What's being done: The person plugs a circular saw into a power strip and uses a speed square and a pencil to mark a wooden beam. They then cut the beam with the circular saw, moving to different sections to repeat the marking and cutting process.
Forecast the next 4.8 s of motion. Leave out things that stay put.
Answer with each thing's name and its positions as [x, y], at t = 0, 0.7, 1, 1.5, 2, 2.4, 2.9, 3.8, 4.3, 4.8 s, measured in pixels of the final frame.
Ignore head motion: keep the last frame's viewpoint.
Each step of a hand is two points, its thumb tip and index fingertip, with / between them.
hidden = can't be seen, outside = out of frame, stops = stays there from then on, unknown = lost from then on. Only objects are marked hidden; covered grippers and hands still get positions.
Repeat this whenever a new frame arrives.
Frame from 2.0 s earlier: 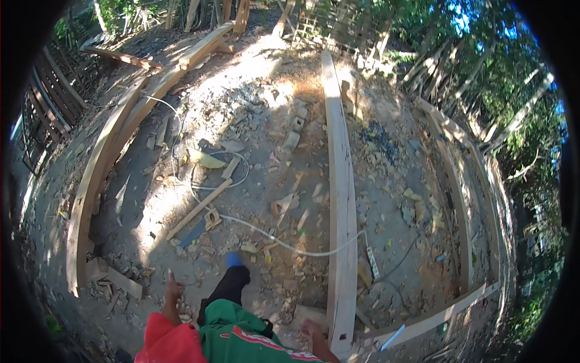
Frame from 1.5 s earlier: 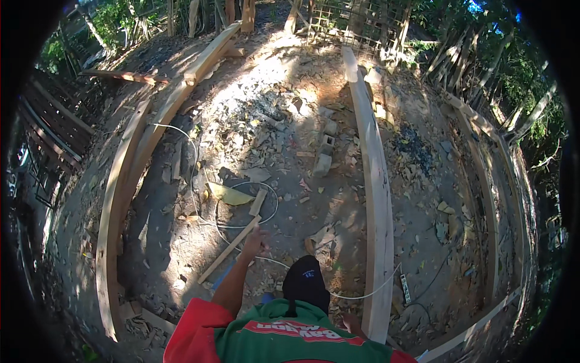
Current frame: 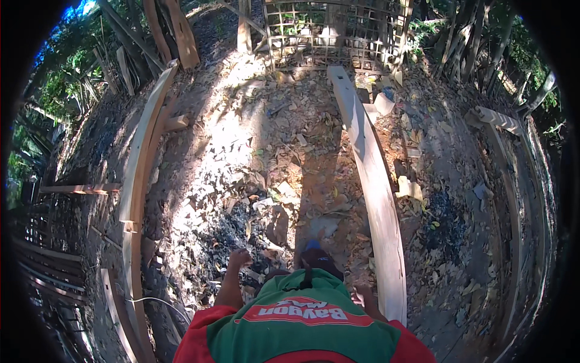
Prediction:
long pale notched wooden beam: [382, 213] [382, 213] [382, 213] [382, 213] [382, 213] [382, 213] [339, 155] [345, 144] [356, 131] [368, 146]
left hand: [239, 250]/[243, 252] [242, 137]/[245, 145] [250, 70]/[249, 76] [257, 90]/[255, 97] [311, 39]/[308, 40] [336, 61]/[333, 62] [334, 88]/[329, 89] [342, 90]/[336, 88] [353, 90]/[346, 90] [356, 88]/[352, 88]
right hand: [350, 280]/[348, 283] [324, 147]/[326, 148] [325, 141]/[323, 146] [336, 66]/[334, 70] [324, 76]/[321, 78] [316, 77]/[315, 76] [317, 90]/[318, 91] [329, 87]/[331, 87] [338, 85]/[339, 87] [344, 87]/[341, 85]

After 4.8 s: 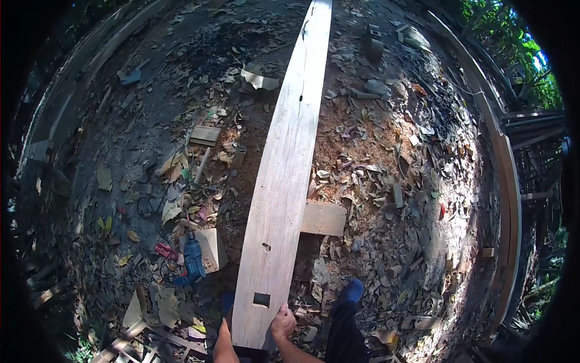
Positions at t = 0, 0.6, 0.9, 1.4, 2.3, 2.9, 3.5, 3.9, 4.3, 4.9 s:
long pale notched wooden beam: [290, 141] [306, 153] [311, 154] [318, 145] outside stops
left hand: [231, 309]/[237, 315] [252, 321]/[248, 326] [267, 324]/[261, 332] [269, 330]/[263, 337] [333, 230]/[314, 239] [422, 68]/[414, 75] [336, 32]/[334, 42] outside outside outside
right hand: [284, 303]/[282, 312] [309, 300]/[297, 311] [303, 300]/[292, 310] [316, 298]/[312, 304] [458, 259]/[451, 268] [462, 144]/[461, 153] [408, 9]/[405, 14] [418, 30]/[419, 32] [418, 42]/[421, 46] outside

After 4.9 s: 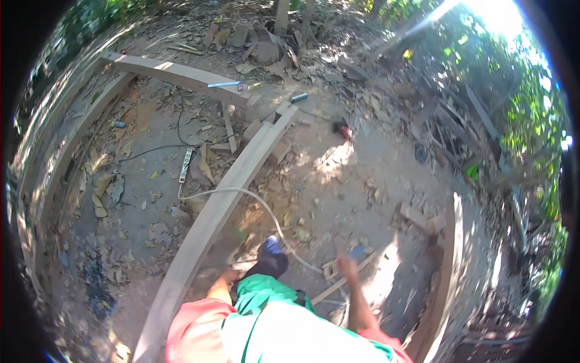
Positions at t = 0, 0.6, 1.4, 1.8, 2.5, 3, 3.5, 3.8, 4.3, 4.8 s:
red circular saw: [343, 131] [343, 131] [335, 131] [321, 110] [293, 116] [292, 117] stops
left hand: [238, 262]/[235, 268] [265, 146]/[265, 153] [249, 132]/[241, 133] [253, 134]/[243, 135] [254, 128]/[247, 130] stops
right hand: [338, 255]/[339, 255] [347, 169]/[348, 175] [331, 138]/[331, 136] [327, 106]/[327, 108] [301, 119]/[299, 118] [298, 118]/[299, 119] [299, 118]/[300, 119] [299, 118]/[299, 118] [298, 117]/[298, 118] [295, 115]/[295, 115]

